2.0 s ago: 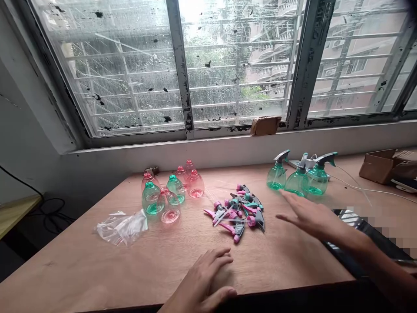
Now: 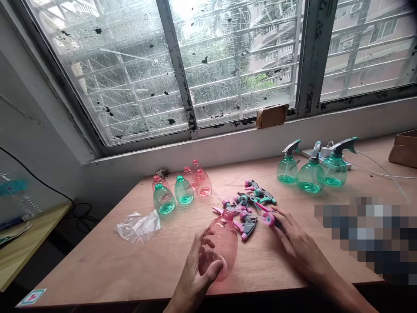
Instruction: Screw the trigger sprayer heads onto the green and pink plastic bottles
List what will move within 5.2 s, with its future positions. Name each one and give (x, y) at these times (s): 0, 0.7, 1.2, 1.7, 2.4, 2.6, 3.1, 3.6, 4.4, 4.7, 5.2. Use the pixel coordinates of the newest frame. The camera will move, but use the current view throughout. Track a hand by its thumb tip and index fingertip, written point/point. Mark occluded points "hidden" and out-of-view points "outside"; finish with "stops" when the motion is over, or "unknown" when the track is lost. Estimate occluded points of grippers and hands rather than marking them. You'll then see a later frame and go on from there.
translucent pink plastic bottle: (220, 248) (221, 252) (233, 257) (237, 252) (235, 256) (235, 258) (235, 258) (235, 256) (239, 255) stops
pink and grey trigger sprayer head: (275, 220) (281, 215) (273, 222) (274, 233) (282, 241) (281, 242) (281, 239) (285, 239) (287, 239) stops
left hand: (219, 259)/(213, 231) (212, 255)/(211, 238) (234, 280)/(222, 235) (238, 277)/(225, 232) (235, 280)/(223, 234) (235, 281)/(224, 235) (235, 281)/(222, 234) (238, 288)/(223, 233) (235, 287)/(217, 228) (233, 277)/(215, 227) (227, 264)/(217, 228)
right hand: (274, 225)/(266, 214) (279, 221)/(274, 207) (278, 232)/(273, 216) (265, 240)/(257, 223) (263, 254)/(261, 241) (262, 254)/(262, 245) (262, 252)/(272, 262) (264, 254)/(266, 245) (265, 250)/(269, 246) (264, 247)/(269, 247) (265, 246)/(271, 244)

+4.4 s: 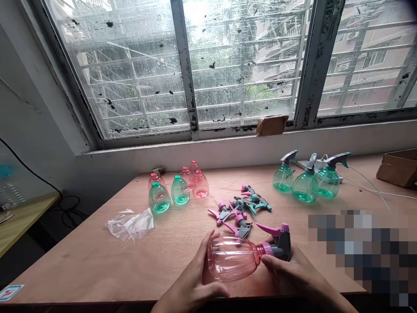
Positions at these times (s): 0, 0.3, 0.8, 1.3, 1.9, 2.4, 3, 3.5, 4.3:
left hand: (228, 291)/(213, 230) (227, 280)/(211, 228) (222, 266)/(213, 230) (217, 261)/(214, 231) (212, 255)/(213, 230) (226, 286)/(214, 232) (213, 253)/(216, 236) (222, 277)/(217, 236) (225, 286)/(208, 227)

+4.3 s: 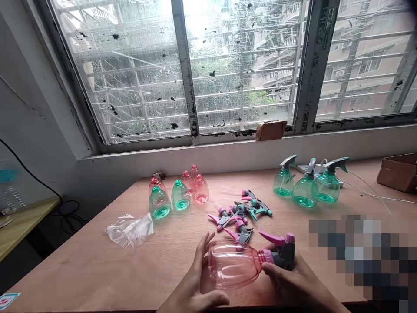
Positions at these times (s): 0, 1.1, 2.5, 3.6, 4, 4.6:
left hand: (226, 294)/(209, 232) (227, 297)/(211, 234) (228, 300)/(214, 237) (215, 262)/(214, 237) (216, 261)/(218, 243) (216, 271)/(213, 237)

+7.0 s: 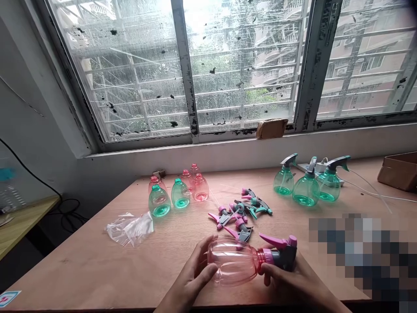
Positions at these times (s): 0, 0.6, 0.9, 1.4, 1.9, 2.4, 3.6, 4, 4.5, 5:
left hand: (214, 264)/(216, 237) (213, 261)/(211, 232) (226, 303)/(210, 233) (225, 294)/(213, 233) (225, 288)/(214, 233) (214, 270)/(214, 235) (211, 261)/(213, 234) (224, 291)/(212, 235) (226, 292)/(214, 235) (220, 274)/(214, 233)
right hand: (260, 261)/(259, 269) (260, 262)/(260, 267) (261, 263)/(258, 266) (259, 265)/(254, 251) (260, 262)/(254, 249) (261, 263)/(258, 265) (260, 263)/(261, 271) (261, 262)/(261, 274) (262, 261)/(262, 255) (261, 260)/(262, 256)

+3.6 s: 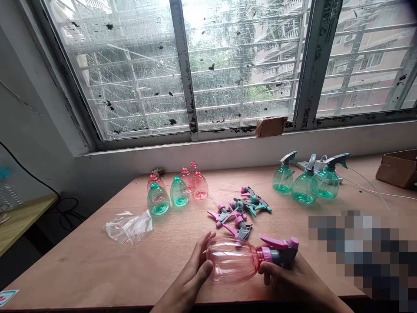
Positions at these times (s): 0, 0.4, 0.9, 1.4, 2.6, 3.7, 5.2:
left hand: (210, 259)/(212, 231) (224, 288)/(211, 233) (226, 289)/(213, 232) (219, 272)/(213, 231) (213, 265)/(214, 235) (226, 302)/(214, 235) (225, 300)/(213, 234)
right hand: (259, 260)/(260, 268) (261, 259)/(260, 271) (261, 258)/(262, 252) (260, 257)/(261, 254) (261, 256)/(262, 258) (261, 255)/(262, 261) (261, 253)/(266, 258)

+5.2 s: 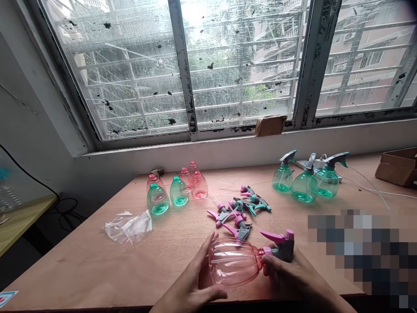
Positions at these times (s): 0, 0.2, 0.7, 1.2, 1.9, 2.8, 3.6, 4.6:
left hand: (225, 300)/(213, 234) (215, 269)/(213, 233) (212, 267)/(214, 232) (223, 287)/(214, 233) (220, 283)/(213, 234) (212, 261)/(217, 236) (225, 301)/(221, 240) (220, 290)/(213, 234)
right hand: (261, 253)/(265, 258) (259, 255)/(266, 274) (258, 257)/(265, 274) (260, 253)/(266, 268) (261, 253)/(257, 252) (260, 251)/(263, 271) (263, 248)/(265, 251) (262, 251)/(264, 253)

